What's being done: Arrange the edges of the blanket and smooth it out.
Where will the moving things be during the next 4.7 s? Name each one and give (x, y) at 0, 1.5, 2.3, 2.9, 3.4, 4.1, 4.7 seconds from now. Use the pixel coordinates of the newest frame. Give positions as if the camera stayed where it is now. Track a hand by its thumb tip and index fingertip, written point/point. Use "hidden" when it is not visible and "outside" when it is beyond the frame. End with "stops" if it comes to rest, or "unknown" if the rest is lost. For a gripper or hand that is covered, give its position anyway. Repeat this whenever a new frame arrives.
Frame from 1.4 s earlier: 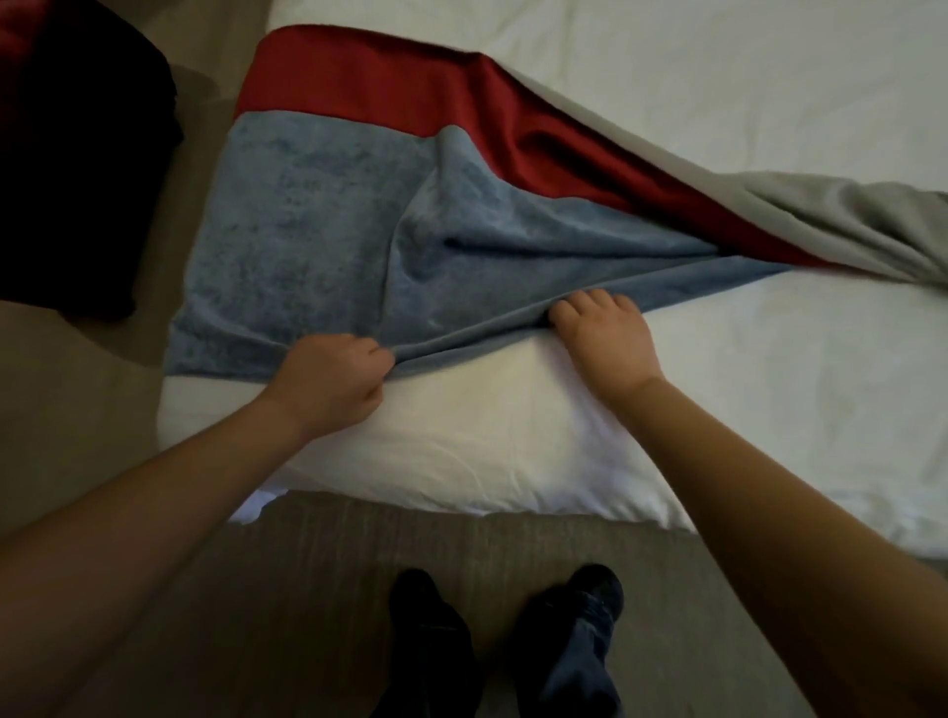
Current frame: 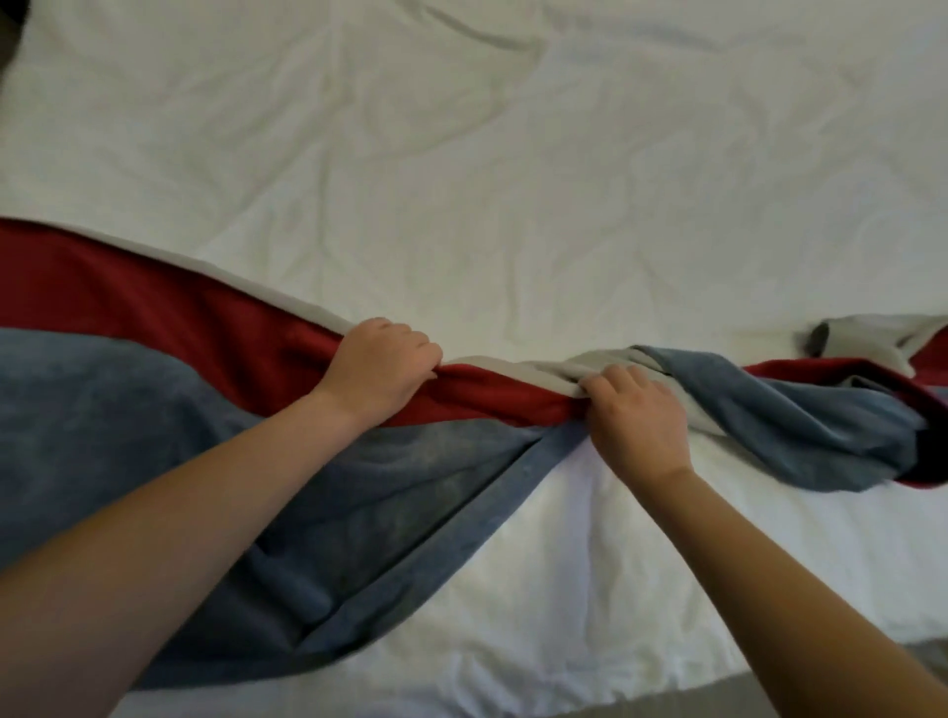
blue-grey blanket with red stripe: (444, 444) (453, 282) (507, 326) (536, 383) (629, 391) (753, 348) (738, 248)
left hand: (425, 375)/(412, 370) (570, 261)/(550, 247) (623, 388)/(614, 405) (612, 549)/(622, 534) (712, 473)/(717, 465) (730, 319)/(733, 314) (677, 189)/(683, 177)
right hand: (609, 419)/(601, 408) (609, 265)/(598, 256) (635, 398)/(635, 358) (694, 532)/(689, 517) (827, 453)/(845, 424) (934, 320)/(905, 291) (811, 289)/(814, 271)

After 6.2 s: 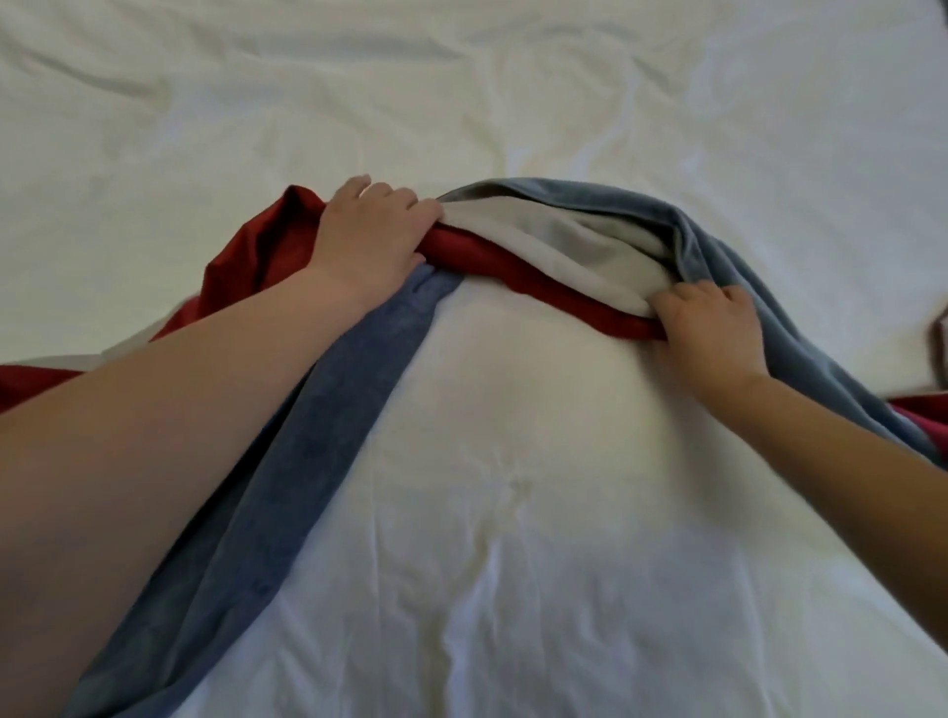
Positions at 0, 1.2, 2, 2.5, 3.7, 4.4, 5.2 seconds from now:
blue-grey blanket with red stripe: (452, 259) (549, 196) (514, 214) (477, 340) (321, 495) (315, 521) (297, 627)
left hand: (420, 247)/(428, 209) (477, 171)/(465, 136) (502, 271)/(487, 271) (547, 410)/(531, 413) (384, 638)/(381, 631) (373, 637)/(335, 569) outside
right hand: (658, 326)/(652, 309) (652, 211)/(651, 195) (575, 255)/(572, 250) (642, 377)/(649, 381) (543, 504)/(539, 497) (447, 627)/(448, 546) outside

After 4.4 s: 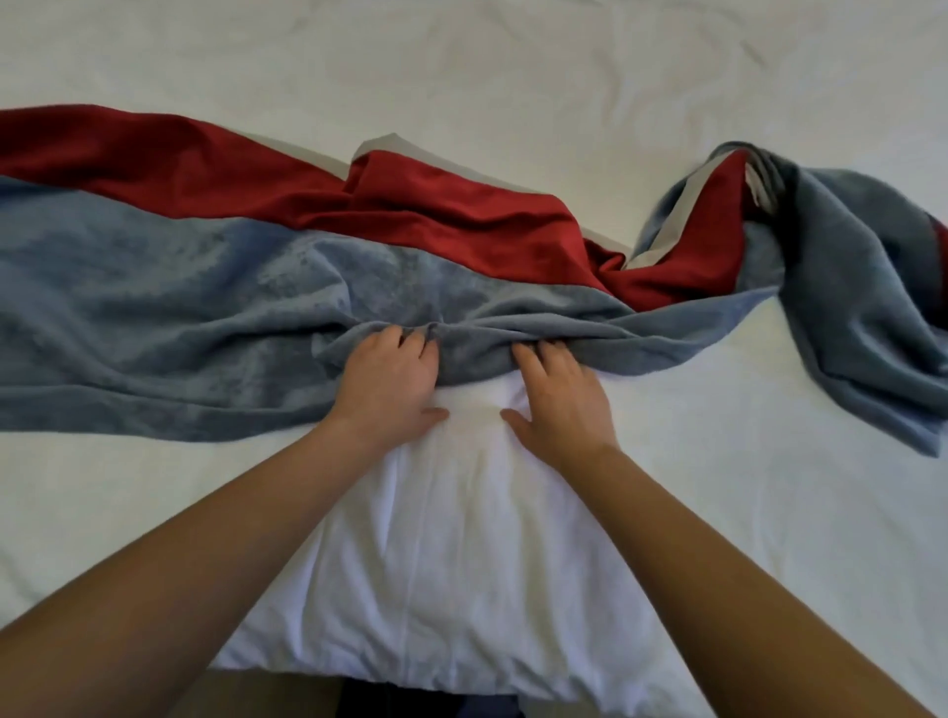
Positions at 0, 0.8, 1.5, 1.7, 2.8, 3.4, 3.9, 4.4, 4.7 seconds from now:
blue-grey blanket with red stripe: (422, 289) (414, 322) (409, 341) (414, 359) (463, 384) (440, 377) (479, 380) (645, 392) (643, 354)
left hand: (439, 401)/(421, 341) (509, 495)/(470, 502) (439, 537)/(433, 534) (430, 553)/(436, 543) (481, 563)/(411, 578) (408, 565)/(432, 553) (550, 559)/(520, 550) (796, 455)/(786, 426) (796, 339)/(768, 269)
right hand: (501, 409)/(519, 344) (494, 504)/(522, 476) (528, 487)/(523, 471) (550, 567)/(561, 565) (560, 494)/(564, 476) (721, 582)/(716, 577) (749, 593)/(713, 560) outside/(919, 475) (876, 401)/(923, 339)

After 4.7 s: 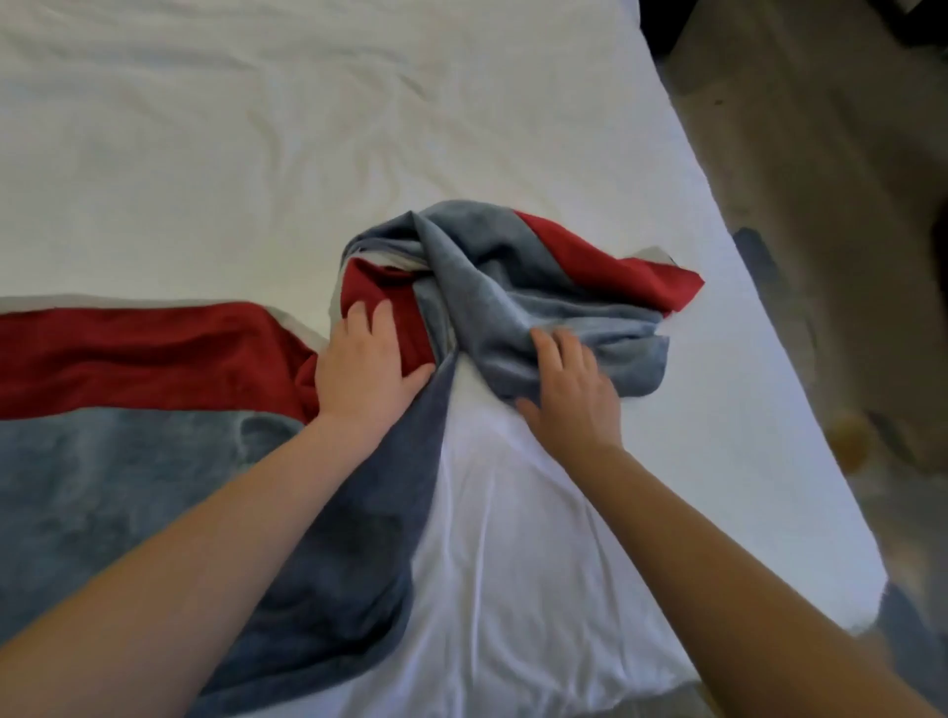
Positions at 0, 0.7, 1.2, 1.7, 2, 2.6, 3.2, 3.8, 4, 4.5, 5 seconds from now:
blue-grey blanket with red stripe: (259, 429) (331, 393) (382, 424) (379, 407) (306, 410) (353, 451) (356, 470) (352, 447) (445, 460) (460, 346) (457, 324)
left hand: (428, 364)/(384, 307) (459, 303)/(435, 262) (470, 265)/(446, 249) (402, 224)/(401, 215) (453, 305)/(447, 269) (543, 411)/(565, 377) (597, 522)/(646, 473) (620, 293)/(595, 288) (571, 229)/(549, 231) (449, 164)/(438, 165) (479, 212)/(475, 196)
right hand: (521, 397)/(539, 332) (737, 204)/(722, 200) (651, 103)/(639, 98) (538, 276)/(538, 250) (568, 256)/(567, 250) (680, 313)/(673, 318) (786, 474)/(771, 474) (934, 311)/(916, 301) (872, 208)/(853, 197) (682, 114)/(676, 118) (634, 193)/(630, 189)

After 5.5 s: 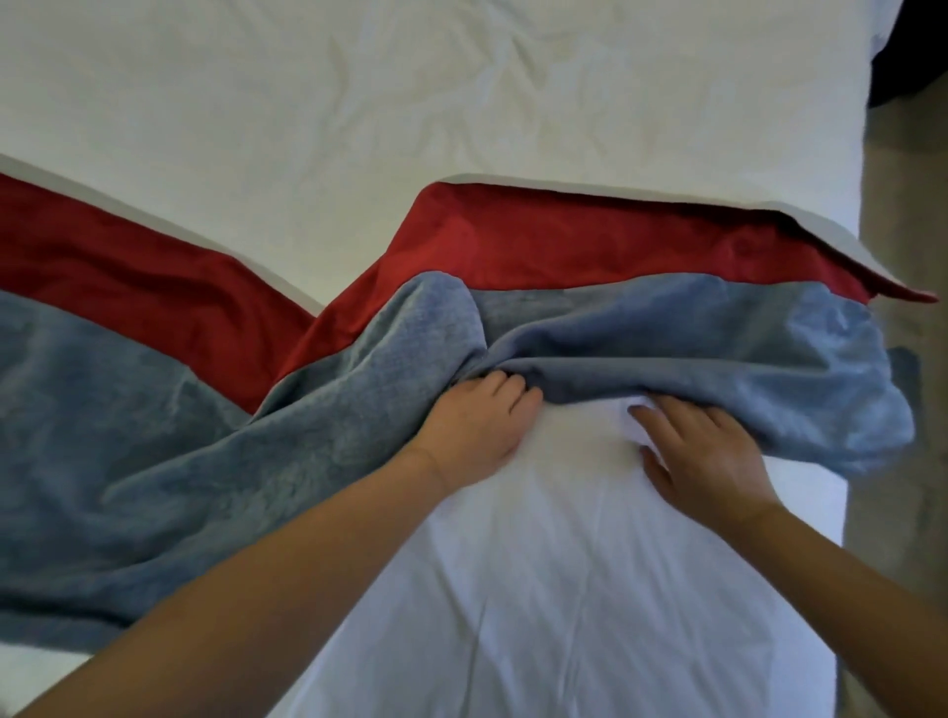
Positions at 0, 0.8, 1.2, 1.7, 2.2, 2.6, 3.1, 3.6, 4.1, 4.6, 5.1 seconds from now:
blue-grey blanket with red stripe: (363, 385) (364, 404) (339, 465) (393, 518) (413, 512) (449, 539) (490, 567) (607, 622) (687, 665) (668, 659) (663, 667)
left hand: (518, 420)/(528, 386) (563, 401)/(545, 397) (585, 612)/(573, 592) (562, 625)/(557, 600) (548, 582)/(556, 567) outside outside outside outside outside outside/(866, 700)
right hand: (648, 441)/(645, 409) (734, 416)/(721, 402) (806, 653)/(797, 639) (684, 652)/(683, 615) (695, 612)/(699, 587) outside outside outside outside outside outside

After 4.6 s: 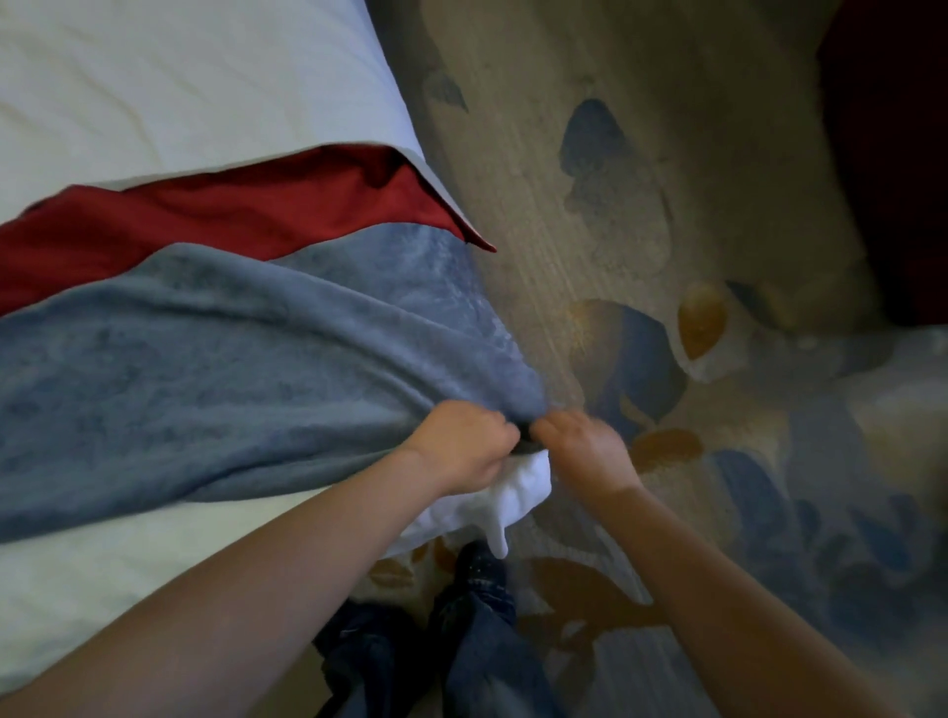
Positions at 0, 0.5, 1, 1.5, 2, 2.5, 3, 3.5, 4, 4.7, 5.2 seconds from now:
blue-grey blanket with red stripe: (244, 340) (199, 334) (184, 343) (216, 335) (257, 293) (207, 297) outside outside outside outside outside
left hand: (509, 443)/(500, 439) (402, 279)/(403, 279) (290, 205)/(290, 199) (255, 146)/(265, 143) (288, 104)/(286, 98) (262, 104)/(249, 91) (125, 248)/(120, 230) (26, 461)/(6, 459) outside/(4, 505) outside outside
right hand: (549, 447)/(534, 434) (481, 312)/(459, 291) (353, 191)/(330, 171) (430, 130)/(422, 140) (397, 112)/(397, 92) (328, 116)/(331, 89) (211, 242)/(216, 198) (78, 465)/(92, 453) (109, 485)/(99, 465) (133, 526)/(126, 511) (150, 549)/(118, 553)

